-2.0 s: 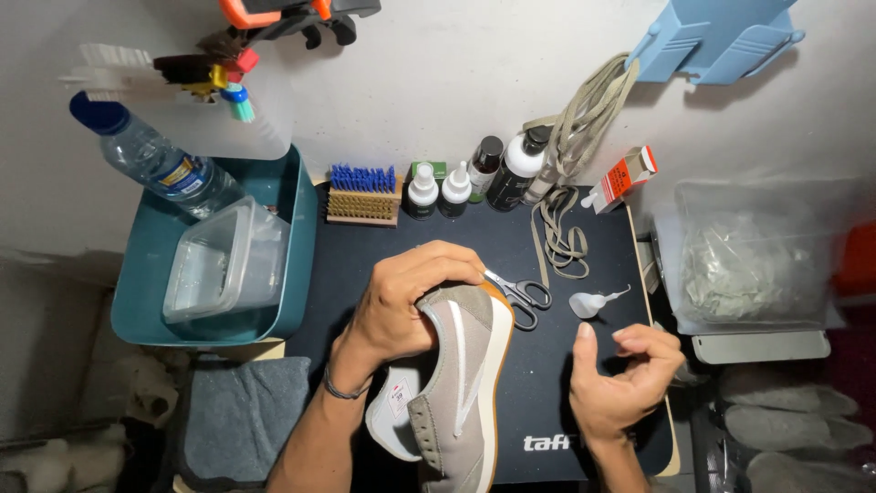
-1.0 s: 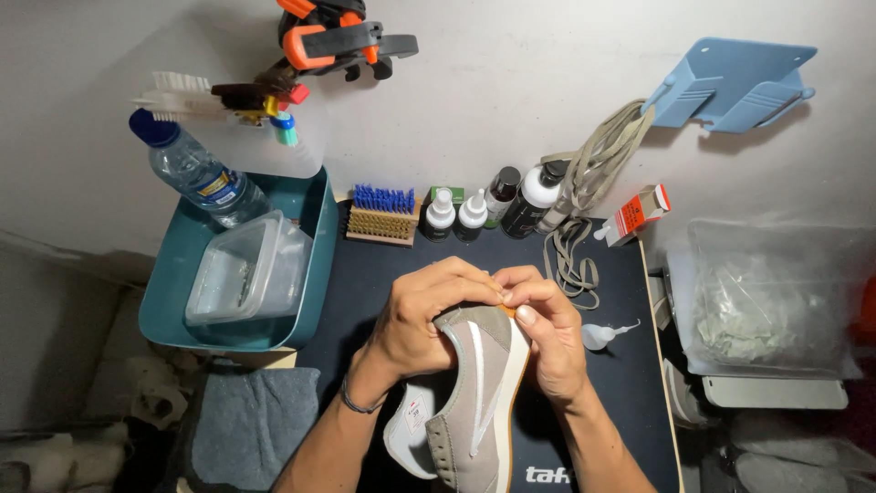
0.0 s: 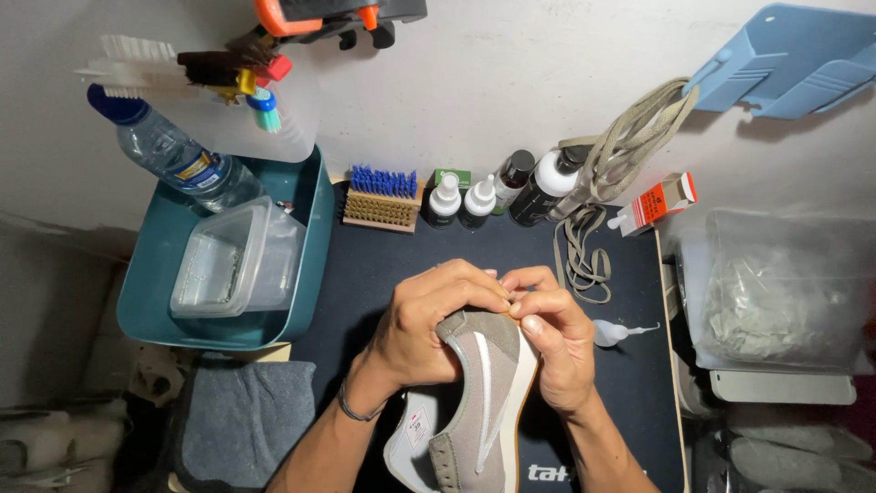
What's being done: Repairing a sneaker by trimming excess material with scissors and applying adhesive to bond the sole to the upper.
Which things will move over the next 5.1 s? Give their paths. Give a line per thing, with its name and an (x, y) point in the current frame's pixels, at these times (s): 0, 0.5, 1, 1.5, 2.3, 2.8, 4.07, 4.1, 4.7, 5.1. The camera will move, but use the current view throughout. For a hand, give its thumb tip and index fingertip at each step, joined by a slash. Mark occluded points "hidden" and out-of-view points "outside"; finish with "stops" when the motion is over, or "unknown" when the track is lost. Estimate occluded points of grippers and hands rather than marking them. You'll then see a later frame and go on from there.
left hand: (507, 323)/(506, 312) (507, 327)/(505, 313) (500, 323)/(501, 306) (508, 328)/(501, 303) (501, 321)/(495, 297) (497, 321)/(493, 296) (492, 311)/(499, 297) stops
right hand: (527, 320)/(515, 315) (527, 320)/(515, 315) (538, 306)/(525, 294) (544, 291)/(524, 271) (529, 292)/(497, 276) (531, 290)/(487, 277) (537, 293)/(490, 286) (537, 292)/(490, 285) (537, 293)/(489, 286) (521, 302)/(508, 297)

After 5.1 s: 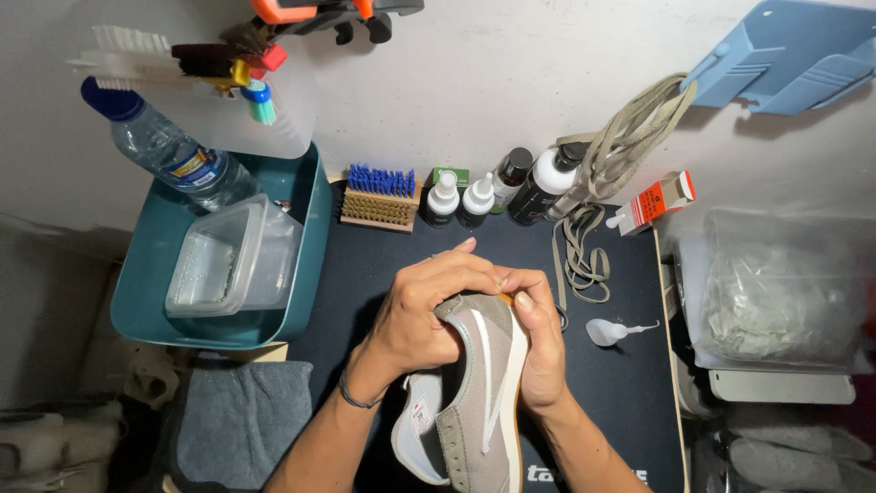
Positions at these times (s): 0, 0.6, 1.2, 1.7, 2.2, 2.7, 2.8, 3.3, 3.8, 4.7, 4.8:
grey sneaker with white stripe and gum sole: (478, 394) (478, 394) (481, 395) (483, 397) (484, 399) (481, 416) (484, 421) (508, 448) (512, 447) (485, 432) (486, 428)
small translucent glue bottle with thin nozzle: (606, 331) (606, 331) (606, 331) (606, 331) (606, 331) (606, 331) (606, 331) (606, 331) (606, 331) (588, 361) (593, 364)
left hand: (488, 310)/(501, 294) (491, 308)/(500, 293) (449, 316)/(503, 286) (486, 308)/(500, 298) (479, 312)/(509, 294) (490, 330)/(503, 314) (493, 332)/(505, 317) (524, 339)/(538, 328) (498, 336)/(533, 326) (457, 322)/(496, 307) (450, 326)/(496, 306)
right hand: (519, 298)/(506, 294) (523, 298)/(504, 294) (524, 299)/(506, 294) (528, 309)/(510, 301) (523, 313)/(516, 305) (544, 325)/(527, 318) (541, 344)/(530, 328) (562, 361)/(544, 342) (636, 387)/(632, 376) (583, 365)/(592, 338) (590, 366)/(601, 344)

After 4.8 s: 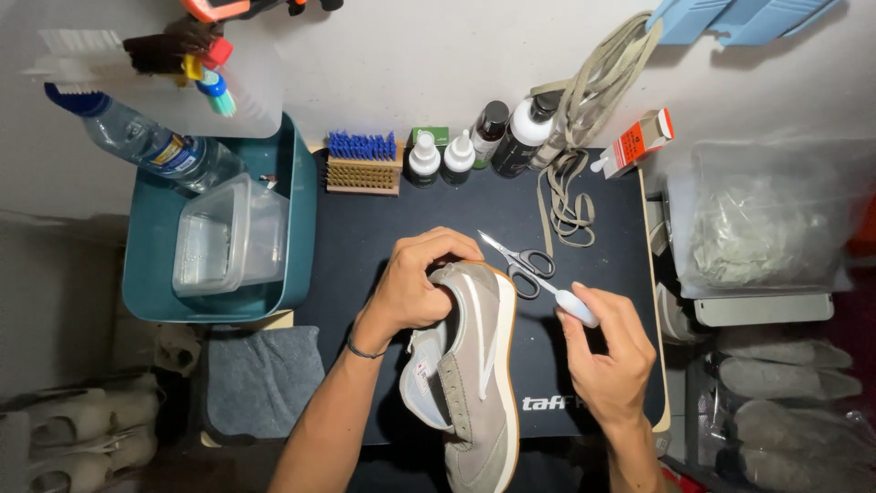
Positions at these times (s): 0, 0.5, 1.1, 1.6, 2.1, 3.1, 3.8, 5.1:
small translucent glue bottle with thin nozzle: (575, 307) (571, 311) (569, 310) (572, 309) (577, 310) (575, 317) (567, 319) (559, 319)
left hand: (436, 284)/(477, 262) (431, 281)/(470, 262) (430, 285)/(469, 260) (431, 285)/(469, 262) (430, 284)/(470, 256) (450, 269)/(466, 274) (450, 267)/(458, 276) (432, 272)/(454, 273)
right hand: (568, 310)/(575, 289) (568, 311)/(576, 303) (568, 309)/(573, 301) (570, 308)/(578, 300) (575, 310)/(583, 299) (571, 313)/(581, 304) (567, 316)/(573, 311) (560, 317)/(568, 314)

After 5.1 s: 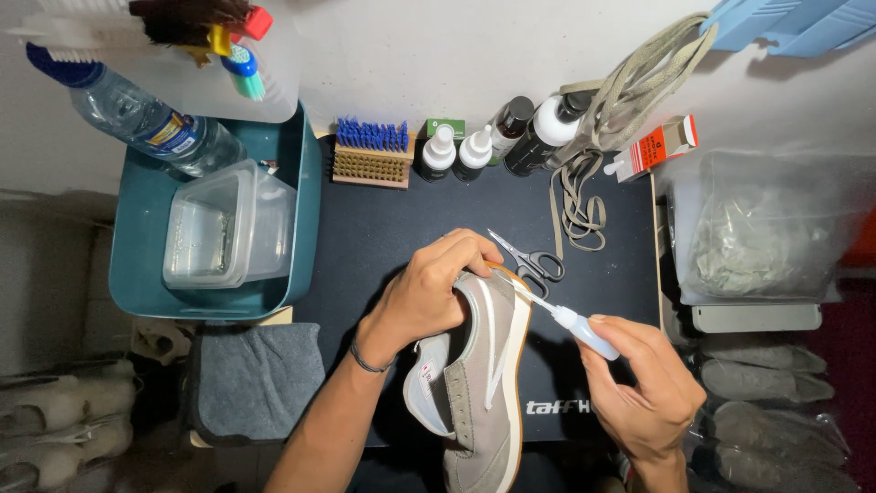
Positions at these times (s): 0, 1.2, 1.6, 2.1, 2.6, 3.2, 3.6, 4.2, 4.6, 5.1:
small translucent glue bottle with thin nozzle: (584, 331) (586, 330) (620, 318) (612, 274) stops
left hand: (449, 275)/(475, 278) (446, 284)/(477, 272) (442, 291)/(488, 275) (443, 298)/(505, 275) (448, 302)/(509, 279) (456, 306)/(516, 282) (461, 298)/(509, 284) (471, 293)/(506, 284) (483, 296)/(510, 290) (486, 299)/(508, 292)
right hand: (585, 328)/(595, 327) (583, 326)/(595, 325) (609, 321)/(630, 310) (596, 277)/(623, 275) (589, 269)/(633, 260) (527, 298)/(516, 285) (519, 294)/(508, 282) (519, 296)/(509, 284) (523, 298)/(513, 288) (522, 301)/(511, 291)

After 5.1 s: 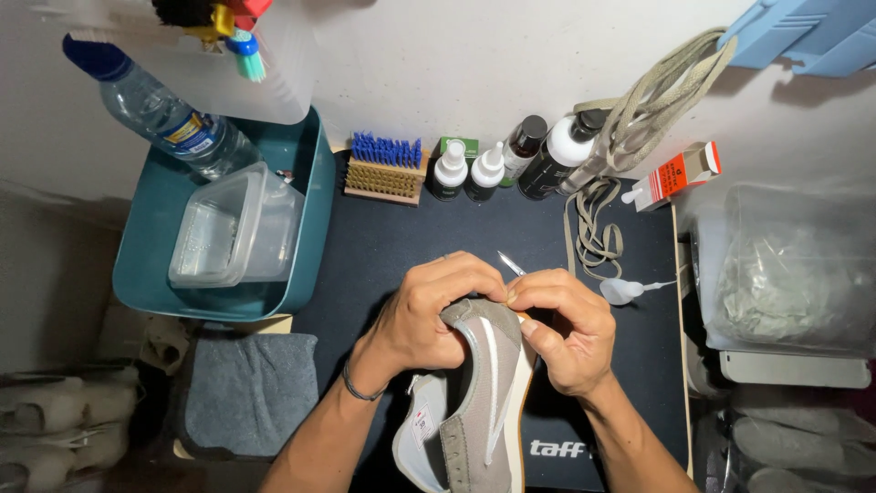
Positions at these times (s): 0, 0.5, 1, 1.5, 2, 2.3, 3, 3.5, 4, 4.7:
left hand: (484, 314)/(505, 305) (475, 313)/(509, 306) (472, 319)/(513, 307) (478, 316)/(515, 304) (484, 323)/(517, 312) (497, 329)/(527, 318) (501, 330)/(525, 319) (506, 325)/(530, 321) (510, 327)/(522, 316) (493, 329)/(519, 318)

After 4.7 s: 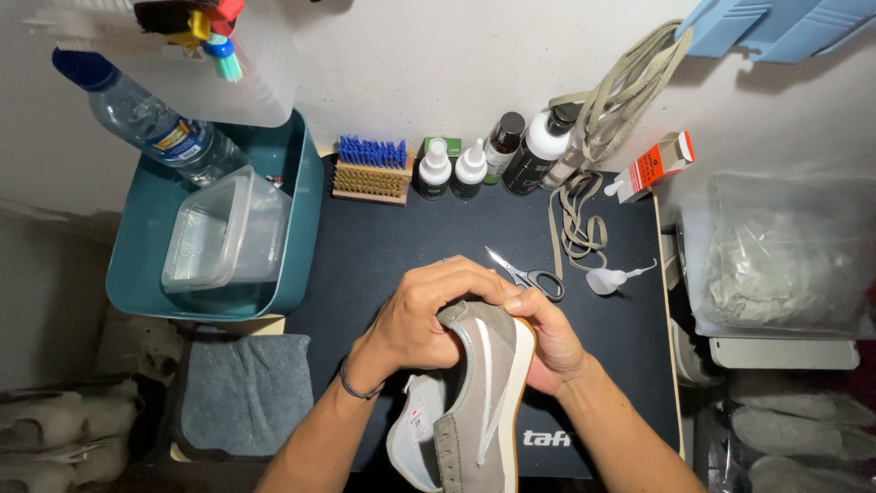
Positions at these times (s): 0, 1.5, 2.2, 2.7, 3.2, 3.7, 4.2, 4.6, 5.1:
grey sneaker with white stripe and gum sole: (478, 401) (501, 415) (490, 365) (472, 310) (473, 313) (447, 316) (456, 327) (426, 319) (431, 306)
left hand: (477, 319)/(500, 306) (501, 311)/(526, 291) (461, 316)/(470, 318) (545, 346)/(481, 332) (552, 364)/(511, 307) (526, 432)/(512, 355) (380, 365)/(357, 338) (406, 357)/(420, 322) (386, 347)/(400, 307)
right hand: (503, 306)/(496, 290) (535, 308)/(509, 277) (561, 376)/(618, 306) (502, 366)/(590, 313) (536, 422)/(601, 347) (538, 404)/(534, 306) (523, 419)/(549, 364) (467, 441)/(510, 405) (437, 433)/(440, 429)

